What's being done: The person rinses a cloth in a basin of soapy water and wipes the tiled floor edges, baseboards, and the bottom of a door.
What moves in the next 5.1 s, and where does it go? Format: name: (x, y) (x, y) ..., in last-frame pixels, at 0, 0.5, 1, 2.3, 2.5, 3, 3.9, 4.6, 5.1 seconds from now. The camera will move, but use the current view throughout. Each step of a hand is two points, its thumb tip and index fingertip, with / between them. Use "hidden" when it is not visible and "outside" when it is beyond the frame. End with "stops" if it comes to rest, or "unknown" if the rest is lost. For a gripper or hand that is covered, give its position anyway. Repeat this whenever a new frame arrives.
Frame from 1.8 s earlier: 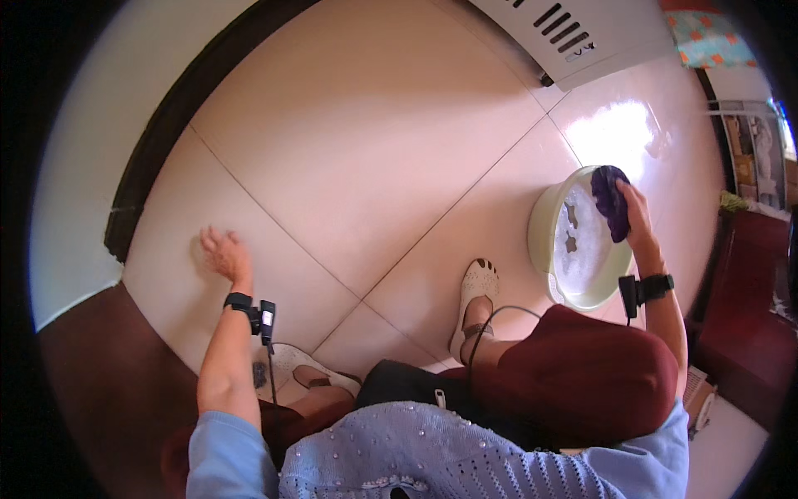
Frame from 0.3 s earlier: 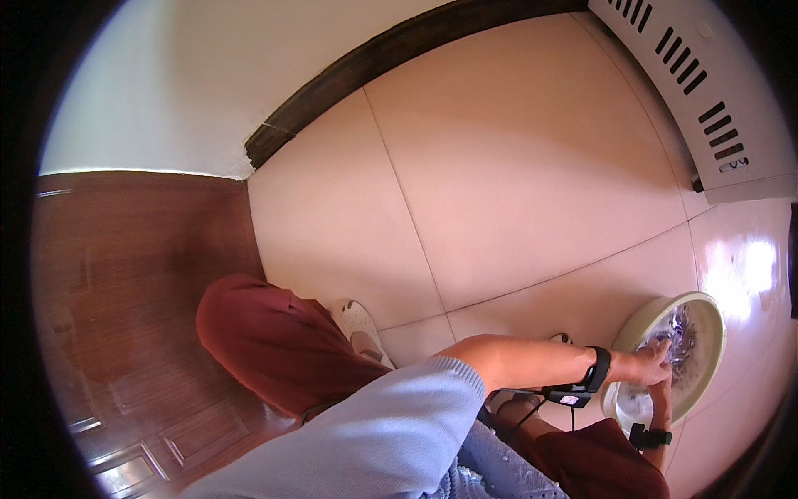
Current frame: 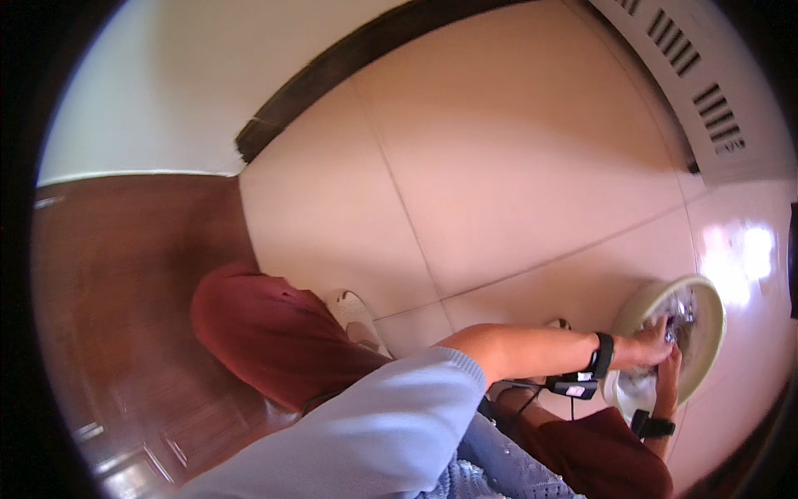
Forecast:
purple cloth: (673, 327) (661, 336) (667, 328) (666, 324) (664, 323) (675, 313) (686, 303) (675, 339) (679, 348)
left hand: (669, 343)/(660, 313) (678, 299)/(665, 287) (676, 300)/(669, 303) (669, 296)/(673, 309) (672, 293)/(665, 303) (683, 297)/(679, 278) (703, 292)/(701, 302) (667, 352)/(675, 342) (671, 337)/(682, 326)
right hand: (662, 340)/(660, 333) (674, 316)/(665, 315) (685, 307)/(677, 317) (685, 304)/(677, 312) (688, 302)/(680, 312) (665, 340)/(673, 333) (684, 331)/(692, 326) (675, 335)/(684, 312) (672, 349)/(680, 336)

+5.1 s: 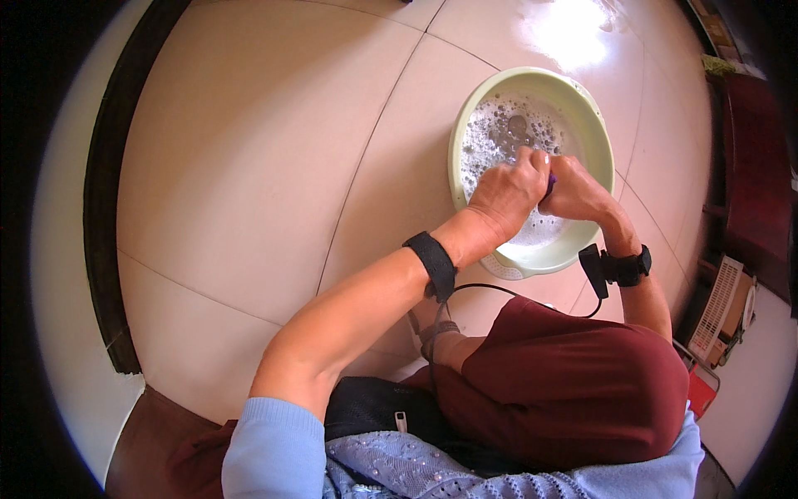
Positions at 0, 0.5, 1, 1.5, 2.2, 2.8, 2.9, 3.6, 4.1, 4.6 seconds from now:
purple cloth: (549, 185) (533, 172) (537, 188) (551, 154) (163, 232) hidden hidden hidden hidden (98, 275)
left hand: (529, 182)/(531, 162) (541, 199)/(541, 189) (528, 189)/(521, 167) (546, 169)/(538, 132) unknown
right hand: (542, 191)/(539, 172) (538, 180)/(522, 146) (535, 185)/(539, 169) (552, 162)/(551, 130) (230, 202)/(201, 106) unknown

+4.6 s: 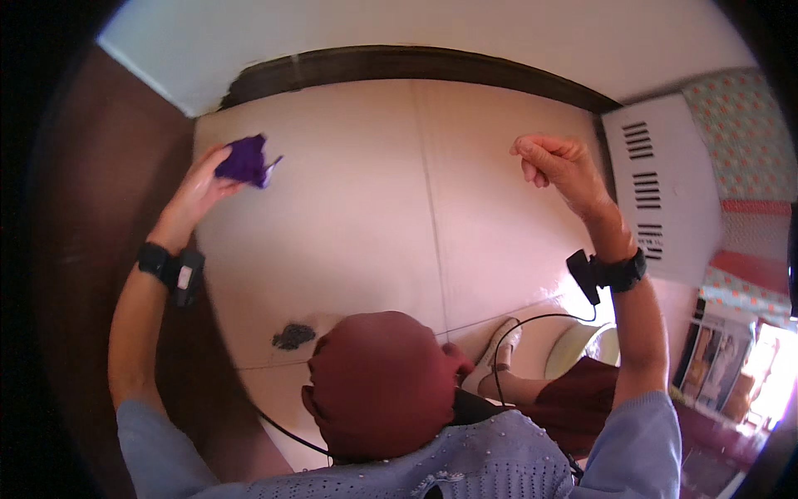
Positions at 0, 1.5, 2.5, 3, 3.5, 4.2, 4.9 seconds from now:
purple cloth: (247, 162) (227, 189) (231, 193) (243, 192) (297, 230) (287, 220) (283, 199)
steel wool scrubber: (293, 337) (293, 337) (293, 337) (293, 337) (293, 337) (295, 398) (446, 168)
left hand: (229, 145)/(239, 142) (234, 188)/(237, 179) (231, 194)/(235, 179) (243, 193)/(245, 177) (298, 237)/(300, 220) (288, 228)/(284, 202) (283, 224)/(281, 195)
right hand: (529, 138)/(519, 151) (673, 421)/(669, 427) (583, 410)/(585, 399) (594, 412)/(600, 401) (642, 329)/(642, 327) (300, 409)/(293, 407) (440, 174)/(444, 162)

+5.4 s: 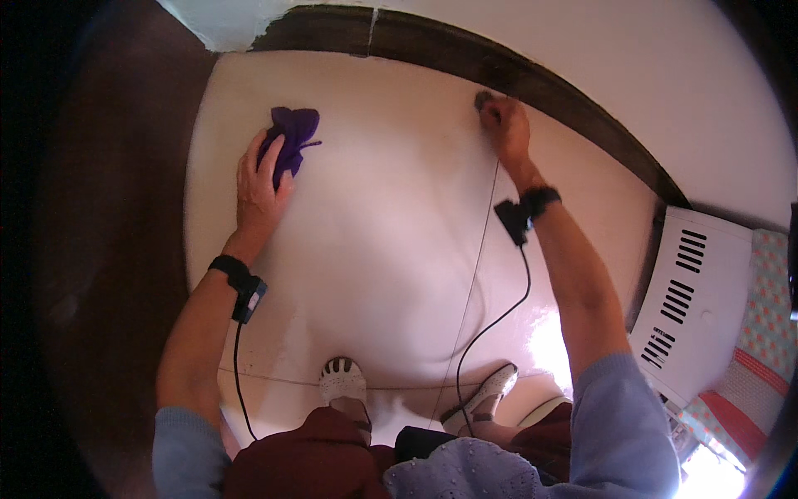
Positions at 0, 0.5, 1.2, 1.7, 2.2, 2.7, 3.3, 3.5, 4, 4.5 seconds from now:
steel wool scrubber: (484, 101) (473, 143) (507, 107) (482, 228) (473, 238) (509, 99) (504, 116) (485, 209) (489, 193) (494, 214)
left hand: (283, 167)/(281, 133) (272, 177)/(267, 143) (283, 166)/(280, 132) (279, 169)/(272, 136) unknown
right hand: (487, 113)/(487, 109) (478, 150)/(480, 148) (510, 114)/(510, 111) (492, 235)/(486, 234) (481, 243)/(477, 242) (511, 99)/(510, 98) (508, 119)/(506, 113) (488, 216)/(485, 212) (495, 199)/(494, 195) (500, 222)/(499, 221)

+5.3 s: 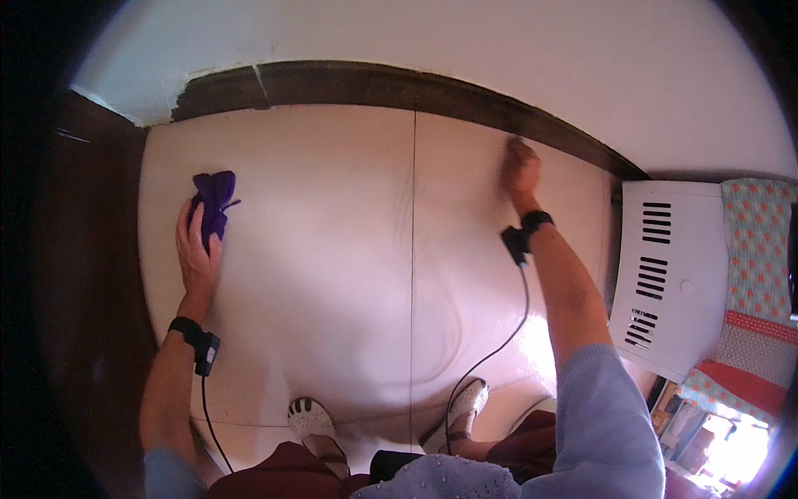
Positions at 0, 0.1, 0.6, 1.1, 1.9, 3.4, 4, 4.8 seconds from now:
steel wool scrubber: (514, 145) (536, 158) (339, 114) (315, 117) (301, 112) (316, 111) (317, 103) (296, 101)
right hand: (514, 148)/(512, 142) (535, 154)/(535, 151) (341, 124)/(335, 118) (324, 127)/(313, 107) (310, 121)/(297, 108) (318, 131)/(312, 113) (310, 126)/(310, 112) (294, 124)/(294, 113)

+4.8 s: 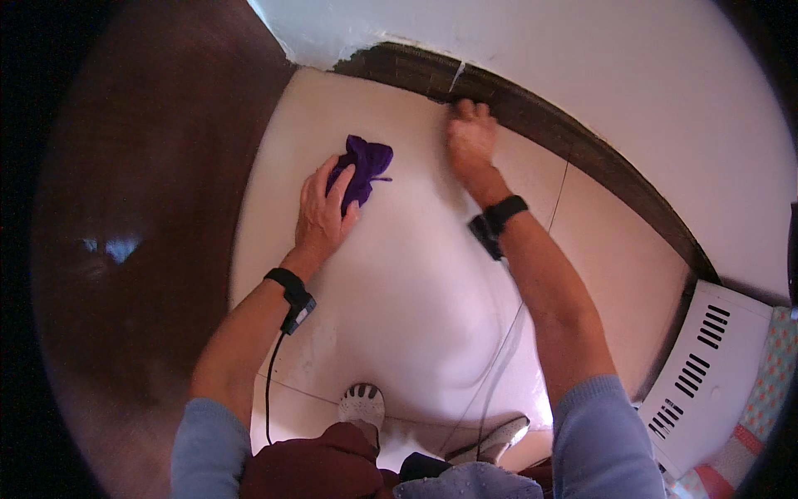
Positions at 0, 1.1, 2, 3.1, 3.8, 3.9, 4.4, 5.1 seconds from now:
purple cloth: (360, 170) (353, 177) (324, 197) (322, 199) (322, 199) (325, 197) (314, 217) (317, 200)
steel wool scrubber: (456, 109) (386, 97) hidden hidden (343, 87) (313, 82) (269, 157) (294, 106)
left hand: (348, 205)/(350, 168) (349, 208)/(345, 170) (319, 238)/(300, 205) (323, 241)/(303, 208) (321, 237)/(302, 203) stops
right hand: (449, 128)/(450, 118) (386, 116)/(381, 105) (344, 113)/(347, 94) (302, 97)/(304, 89) (345, 106)/(348, 101) (311, 102)/(312, 98) (291, 155)/(284, 149) (299, 111)/(291, 106)

